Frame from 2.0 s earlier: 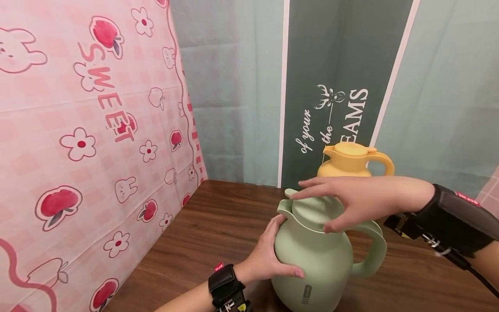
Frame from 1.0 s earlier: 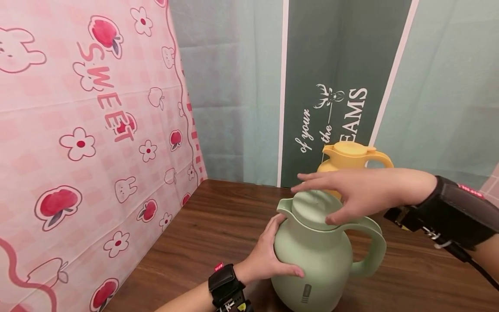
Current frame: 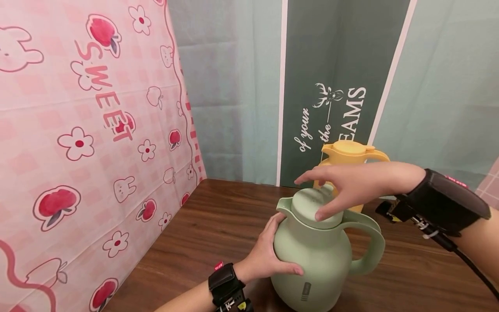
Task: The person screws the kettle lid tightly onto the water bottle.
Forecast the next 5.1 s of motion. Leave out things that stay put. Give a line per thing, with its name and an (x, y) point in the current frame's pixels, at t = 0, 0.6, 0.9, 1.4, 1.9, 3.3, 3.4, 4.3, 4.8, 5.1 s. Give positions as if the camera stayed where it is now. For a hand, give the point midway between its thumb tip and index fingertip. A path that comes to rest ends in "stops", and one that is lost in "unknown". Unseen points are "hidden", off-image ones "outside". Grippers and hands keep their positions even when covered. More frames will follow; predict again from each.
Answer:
right hand: (312, 204) (311, 209) (312, 207) (314, 211) (314, 207) (312, 206) (314, 211) (314, 214) (318, 215) (314, 215)

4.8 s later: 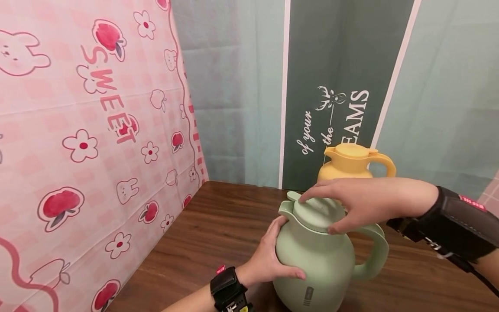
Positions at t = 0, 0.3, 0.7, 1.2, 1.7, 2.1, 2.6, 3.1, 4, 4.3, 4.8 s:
right hand: (319, 218) (315, 218) (318, 219) (314, 217) (310, 217) (309, 215) (311, 217) (310, 217) (310, 214) stops

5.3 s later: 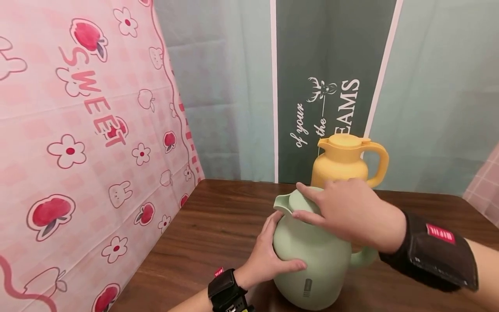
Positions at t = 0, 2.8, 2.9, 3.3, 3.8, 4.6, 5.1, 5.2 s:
green thermos jug: (313, 253) (302, 240) (300, 236) (294, 223) (287, 208) (279, 191) (275, 185) (274, 184)
green jug lid: (307, 201) (304, 191) (301, 188) (294, 177) (288, 165) (279, 152) (275, 148) (274, 146)
left hand: (302, 235) (281, 272) (281, 268) (276, 250) (273, 232) (267, 209) (266, 204) (267, 205)

